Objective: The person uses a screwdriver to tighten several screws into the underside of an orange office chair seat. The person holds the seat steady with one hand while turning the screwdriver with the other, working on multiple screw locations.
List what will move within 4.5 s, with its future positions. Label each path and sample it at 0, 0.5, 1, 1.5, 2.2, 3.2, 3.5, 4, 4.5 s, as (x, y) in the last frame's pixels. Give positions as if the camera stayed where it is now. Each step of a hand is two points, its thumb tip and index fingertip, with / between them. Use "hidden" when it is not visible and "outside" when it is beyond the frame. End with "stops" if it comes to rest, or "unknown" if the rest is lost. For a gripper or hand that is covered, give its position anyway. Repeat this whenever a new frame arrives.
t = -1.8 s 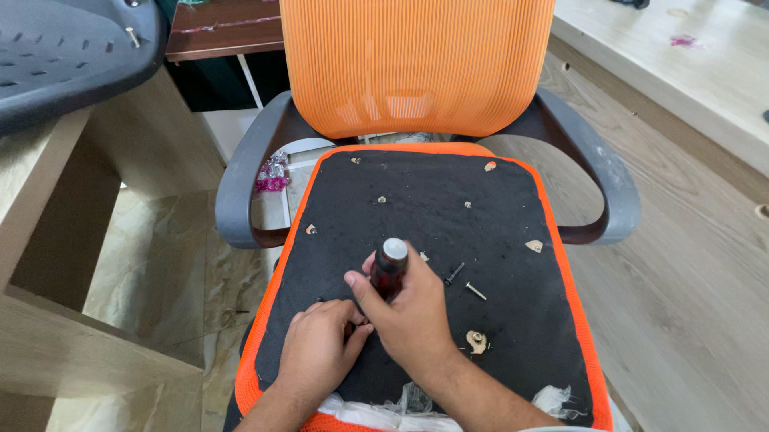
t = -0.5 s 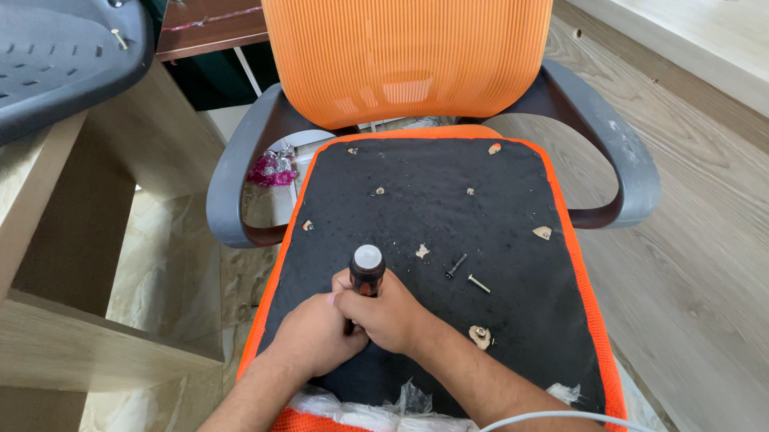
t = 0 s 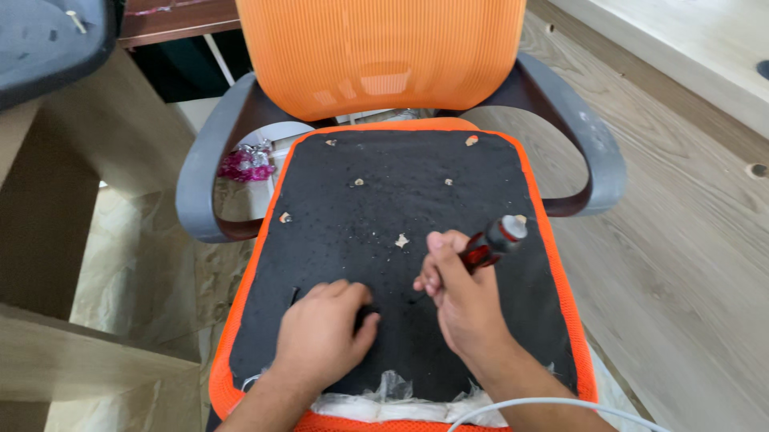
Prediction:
red and black screwdriver: (477, 253) (533, 280) (531, 280) (537, 263) (539, 269) (455, 208) (450, 208) (469, 207) (477, 211)
left hand: (373, 320)/(363, 307) (450, 350)/(454, 291) (442, 346)/(454, 308) (456, 327)/(462, 306) (456, 326)/(456, 312) (398, 263)/(396, 251) (396, 260)/(396, 249) (403, 256)/(400, 251) (403, 254)/(403, 249)
right hand: (438, 242)/(435, 260) (521, 261)/(503, 270) (520, 260)/(500, 274) (507, 278)/(522, 248) (519, 274)/(521, 257) (429, 218)/(436, 202) (414, 213)/(429, 213) (444, 215)/(448, 196) (461, 222)/(460, 196)

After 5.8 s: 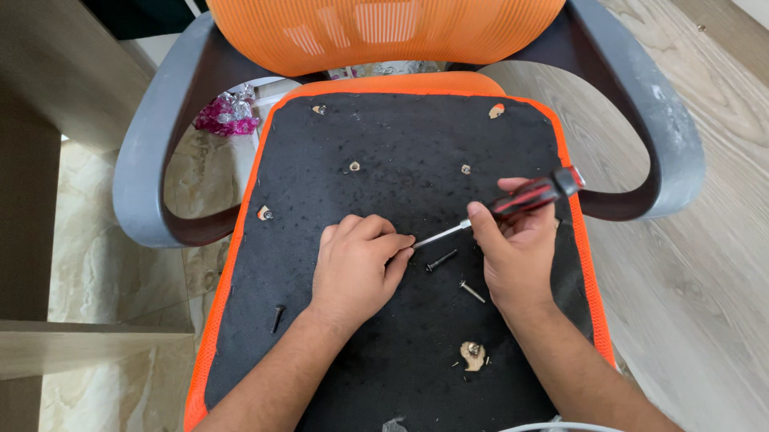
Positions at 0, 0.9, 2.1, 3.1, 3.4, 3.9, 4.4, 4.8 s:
right hand: (473, 209)/(503, 183) (477, 214)/(524, 176) (479, 215)/(509, 187) (485, 215)/(502, 189) (486, 224)/(496, 192) (485, 223)/(502, 189) (483, 220)/(506, 186) (486, 217)/(520, 190)

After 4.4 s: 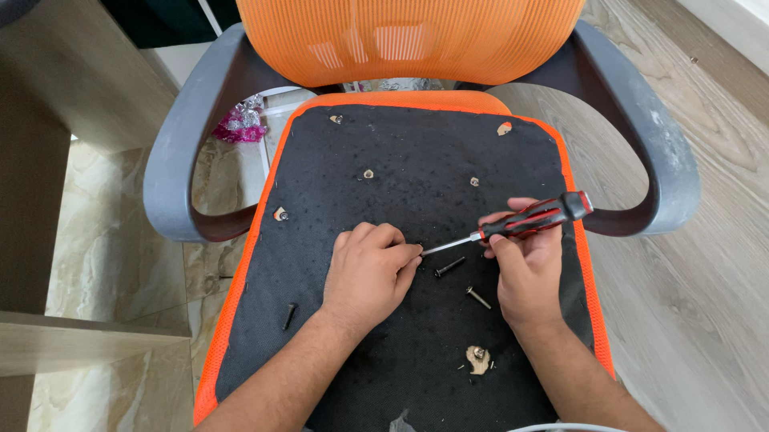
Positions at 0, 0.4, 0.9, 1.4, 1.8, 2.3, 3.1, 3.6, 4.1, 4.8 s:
red and black screwdriver: (513, 226) (516, 227) (518, 230) (519, 229) (516, 227) (506, 225) (486, 206) (478, 192) (530, 230) (492, 255)
left hand: (418, 259)/(419, 255) (418, 258)/(415, 257) (419, 260)/(419, 257) (418, 259)/(416, 258) (419, 261)/(418, 258) (423, 263)/(417, 256) (423, 267)/(408, 270) (422, 268)/(413, 268) (422, 267)/(416, 261) (419, 281)/(421, 256)
right hand: (493, 231)/(514, 201) (495, 229)/(527, 204) (499, 230)/(532, 203) (498, 228)/(534, 205) (494, 236)/(537, 204) (475, 235)/(515, 206) (455, 212)/(488, 190) (449, 207)/(482, 175) (521, 217)/(544, 214) (445, 256)/(472, 269)

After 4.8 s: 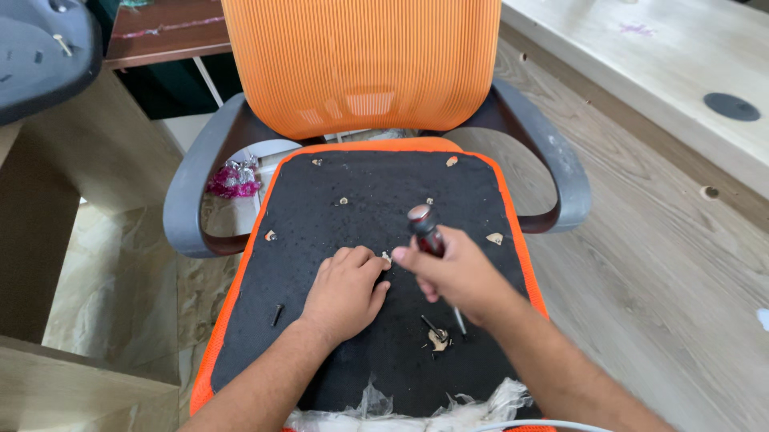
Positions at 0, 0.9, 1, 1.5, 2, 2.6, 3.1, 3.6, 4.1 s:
red and black screwdriver: (433, 250) (498, 264) (505, 263) (503, 277) (518, 277) (590, 251) (551, 236) (473, 235) (447, 229)
black screw: (430, 325) (424, 315) (424, 314) hidden hidden hidden hidden (391, 278) (382, 261)
left hand: (385, 286)/(385, 266) (416, 321)/(414, 316) (417, 322)/(414, 316) (410, 325)/(418, 323) (439, 372)/(421, 344) (455, 333)/(446, 322) (436, 304)/(426, 291) (384, 287)/(391, 279) (377, 275)/(381, 265)
right hand: (397, 253)/(420, 264) (518, 224)/(503, 247) (528, 222)/(510, 245) (525, 241)/(511, 250) (554, 245)/(529, 246) (624, 229)/(600, 215) (567, 224)/(579, 210) (485, 222)/(497, 204) (448, 215)/(466, 211)

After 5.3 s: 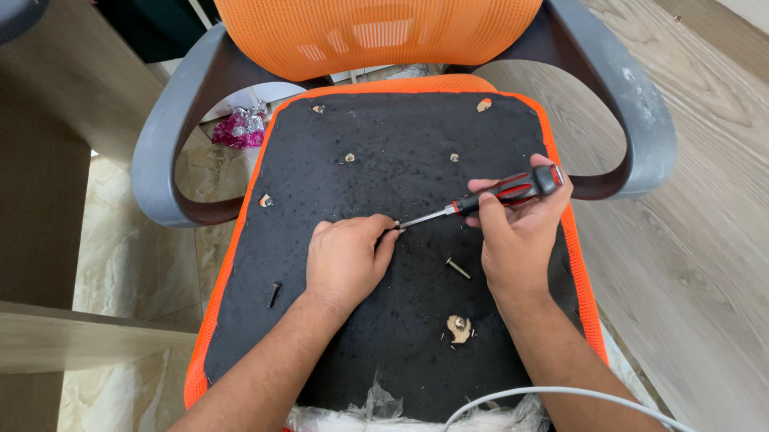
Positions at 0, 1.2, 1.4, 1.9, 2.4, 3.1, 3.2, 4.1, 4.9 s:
red and black screwdriver: (490, 196) (497, 202) (497, 200) (497, 201) (495, 200) (493, 202) (495, 202) (494, 194) (333, 145)
black screw: (395, 228) (399, 229) (399, 228) (399, 227) (399, 227) hidden hidden (398, 226) (280, 191)
left hand: (394, 234)/(391, 232) (396, 244)/(397, 222) (395, 244)/(396, 227) (395, 246)/(396, 226) (396, 246)/(396, 227) (398, 247)/(396, 222) (399, 247)/(395, 222) (396, 243)/(393, 229) (285, 193)/(278, 186)
right hand: (489, 193)/(533, 159) (491, 200)/(540, 168) (487, 193)/(547, 169) (486, 195)/(534, 175) (491, 204)/(536, 173) (487, 208)/(531, 175) (486, 201)/(538, 171) (489, 197)/(535, 168) (332, 155)/(350, 119)

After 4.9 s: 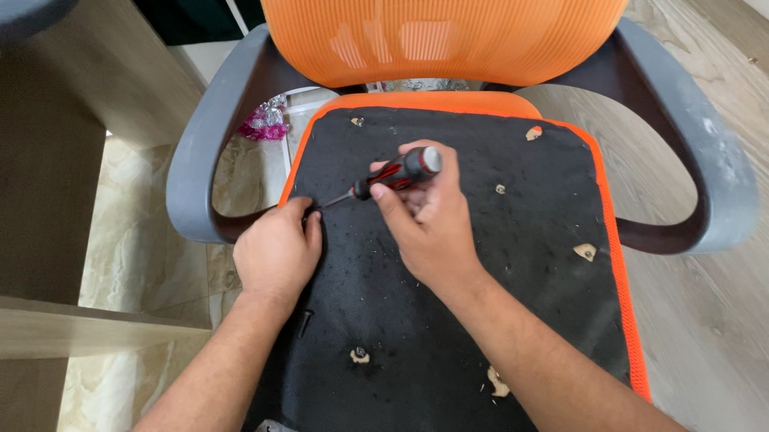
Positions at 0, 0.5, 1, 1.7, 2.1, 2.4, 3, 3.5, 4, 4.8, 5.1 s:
red and black screwdriver: (382, 180) (355, 168) (335, 166) (328, 159) (307, 150) (293, 141) (286, 132) (282, 134) (287, 131) (293, 133) (287, 130)
right hand: (380, 191)/(405, 153) (345, 180)/(370, 140) (326, 182)/(348, 133) (308, 176)/(335, 125) (286, 164)/(315, 112) (277, 156)/(295, 97) (257, 138)/(283, 106) (272, 153)/(278, 97) (289, 156)/(285, 81) (287, 141)/(288, 74) (271, 141)/(281, 61)

